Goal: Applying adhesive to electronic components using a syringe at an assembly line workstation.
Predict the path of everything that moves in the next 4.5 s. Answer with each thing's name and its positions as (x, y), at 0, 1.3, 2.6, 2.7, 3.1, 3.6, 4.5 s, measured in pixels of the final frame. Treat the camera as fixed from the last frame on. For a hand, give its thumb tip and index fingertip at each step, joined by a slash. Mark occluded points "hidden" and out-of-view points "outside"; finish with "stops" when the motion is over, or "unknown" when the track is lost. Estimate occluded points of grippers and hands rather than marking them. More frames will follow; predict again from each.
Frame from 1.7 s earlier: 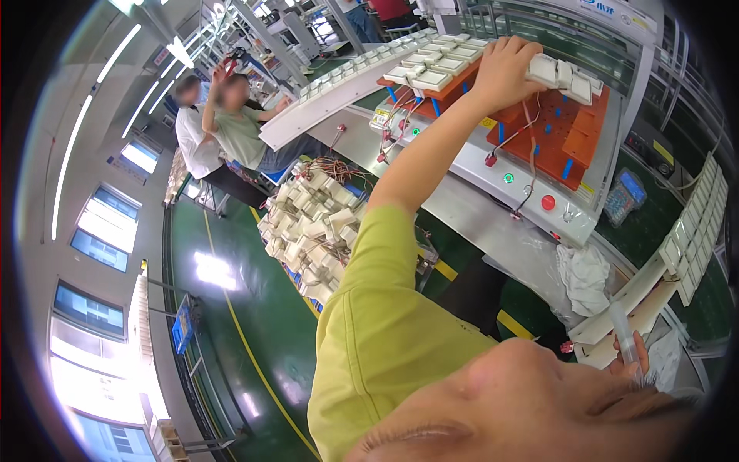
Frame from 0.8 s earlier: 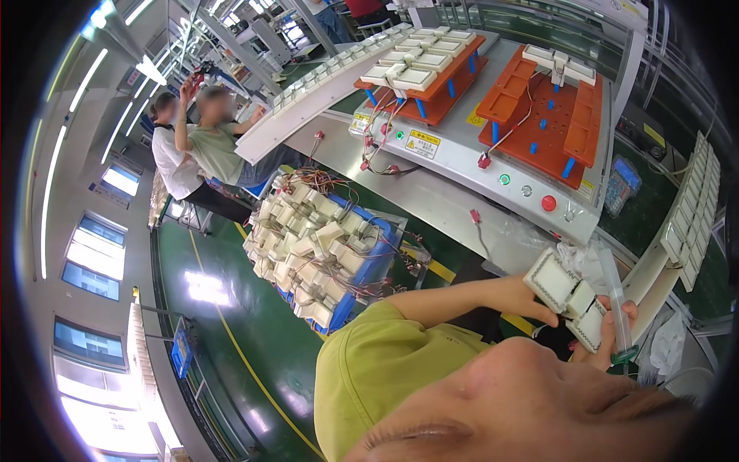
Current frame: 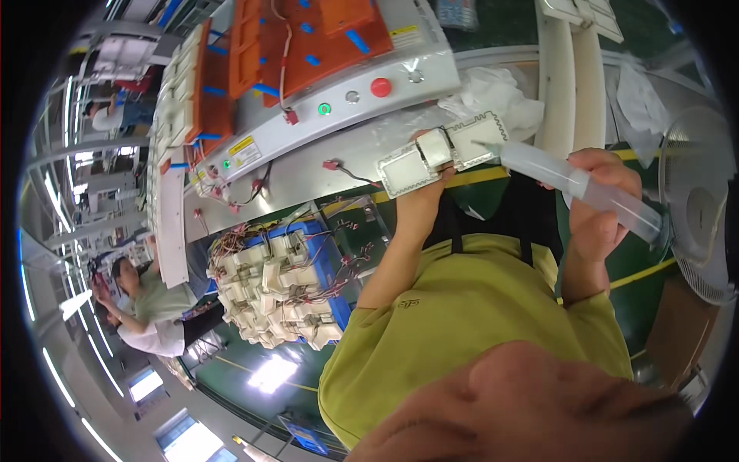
translucent adhesive syringe: (577, 185) (569, 201) (567, 202) (565, 203) (563, 210) (570, 210) (556, 197)
white wired plastic module: (439, 152) (447, 168) (449, 166) (449, 166) (449, 164) (447, 161) (446, 157)
right hand: (607, 218)/(594, 165) (583, 210)/(580, 180) (577, 214)/(578, 183) (574, 216)/(576, 185) (568, 221)/(570, 192) (589, 225)/(585, 192) (557, 202)/(562, 181)

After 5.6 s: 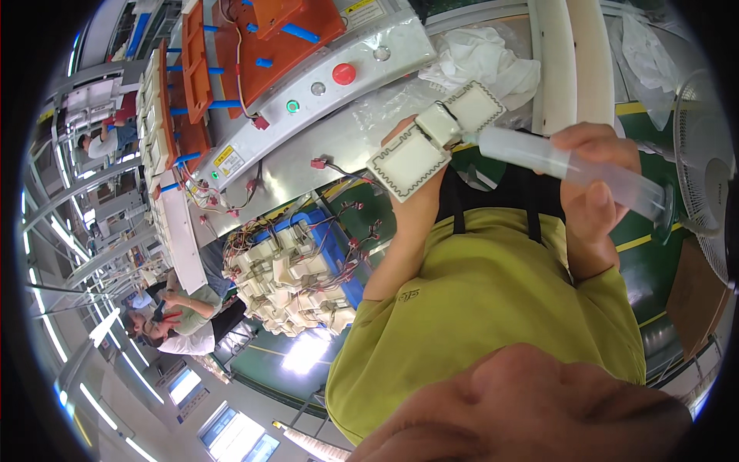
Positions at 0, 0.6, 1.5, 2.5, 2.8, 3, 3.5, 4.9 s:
translucent adhesive syringe: (568, 166) (549, 178) (556, 181) (568, 184) (563, 180) (563, 183) (563, 185) (576, 208)
white wired plastic module: (438, 132) (444, 137) (447, 138) (446, 144) (445, 149) (444, 149) (441, 145) (439, 133)
left hand: (446, 153)/(421, 125) (445, 159)/(426, 124) (449, 157)/(429, 122) (447, 153)/(426, 127) (448, 153)/(430, 131) (448, 153)/(430, 131) (449, 153)/(425, 122) (448, 158)/(443, 143)
right hand: (596, 185)/(584, 145) (554, 185)/(552, 160) (564, 188)/(561, 160) (586, 194)/(576, 162) (588, 188)/(573, 156) (585, 188)/(573, 159) (587, 195)/(575, 161) (611, 237)/(598, 192)

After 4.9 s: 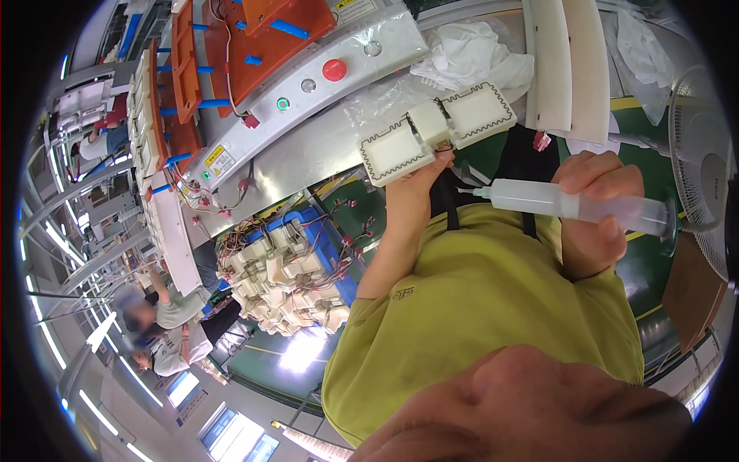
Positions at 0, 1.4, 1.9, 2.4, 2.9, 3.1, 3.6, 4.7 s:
translucent adhesive syringe: (574, 204) (694, 173) (662, 158) (631, 134) (605, 115) (609, 111) (563, 60) outside
white wired plastic module: (433, 128) (582, 10) outside stops
white wired plastic module: hidden outside outside outside outside outside (150, 245) (498, 52)
left hand: (442, 154)/(436, 139) (549, 20)/outside (533, 31)/(530, 14) outside outside (158, 16)/(110, 27) (195, 287)/(133, 249) (285, 275)/(277, 280)
right hand: (609, 234)/(595, 189) (703, 202)/(705, 172) (670, 174)/(671, 148) (635, 142)/(623, 114) (640, 128)/(617, 96) (641, 123)/(618, 90) (579, 76)/(553, 42) (545, 32)/outside

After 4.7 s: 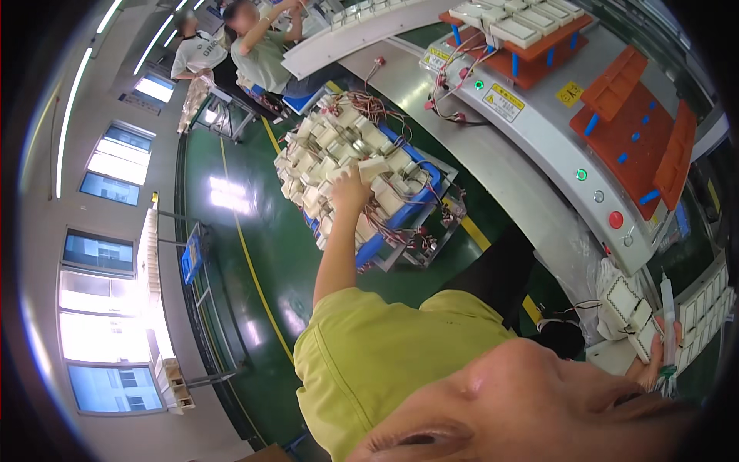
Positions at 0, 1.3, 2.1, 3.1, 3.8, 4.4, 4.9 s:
white wired plastic module: (639, 316) (628, 319) (626, 324) (624, 325) (623, 322) (634, 326) (631, 328)
white wired plastic module: (364, 171) (503, 96) (664, 86) (665, 87) (665, 80) stops
left hand: (370, 175)/(359, 167) (501, 100)/(507, 76) (658, 108)/(658, 87) (693, 115)/(680, 88) (577, 196)/(585, 173) (566, 199)/(575, 179) (317, 176)/(319, 163)

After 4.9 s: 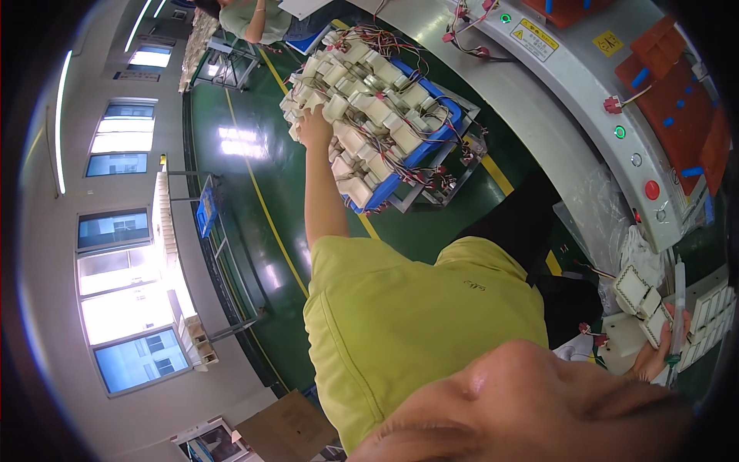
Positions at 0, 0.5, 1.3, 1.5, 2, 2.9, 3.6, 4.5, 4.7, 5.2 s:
white wired plastic module: (309, 104) (303, 95) outside hidden hidden hidden hidden hidden hidden hidden
white wired plastic module: hidden hidden hidden hidden hidden hidden (346, 176) (564, 26) hidden hidden
left hand: (322, 119)/(323, 105) (304, 115)/(296, 102) (476, 2)/outside unknown

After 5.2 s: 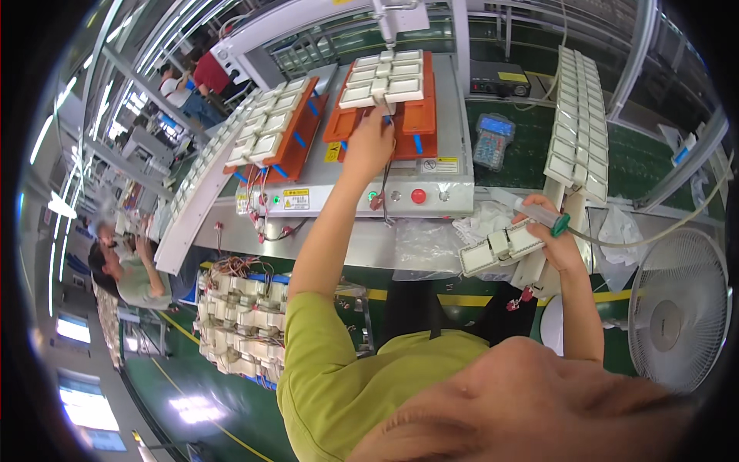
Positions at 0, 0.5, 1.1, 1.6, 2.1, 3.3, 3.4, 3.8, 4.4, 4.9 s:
translucent adhesive syringe: (529, 209) (530, 209) (532, 208) (556, 218) (573, 213) (556, 216) (551, 215) (560, 217) (569, 214) (569, 216)
white wired plastic module: (501, 246) (502, 246) (503, 245) (534, 253) (546, 249) (530, 250) (526, 252) (535, 252) (540, 247) (543, 248)
white wired plastic module: hidden hidden hidden hidden (238, 331) (240, 266) (249, 261) (218, 283) (270, 275) (226, 295)
left hand: (390, 124)/(383, 104) (416, 98)/(413, 81) (422, 97)/(418, 77) (401, 183)/(396, 155) (249, 330)/(244, 328) (229, 281)/(232, 264) (240, 274)/(240, 258) (219, 300)/(218, 279) (267, 292)/(263, 275) (226, 308)/(222, 282)
right hand: (531, 228)/(527, 204) (532, 229)/(529, 204) (535, 228)/(532, 202) (560, 231)/(559, 209) (571, 226)/(568, 208) (559, 231)/(558, 207) (557, 231)/(555, 207) (565, 230)/(561, 210) (571, 228)/(569, 207) (574, 227)/(571, 209)

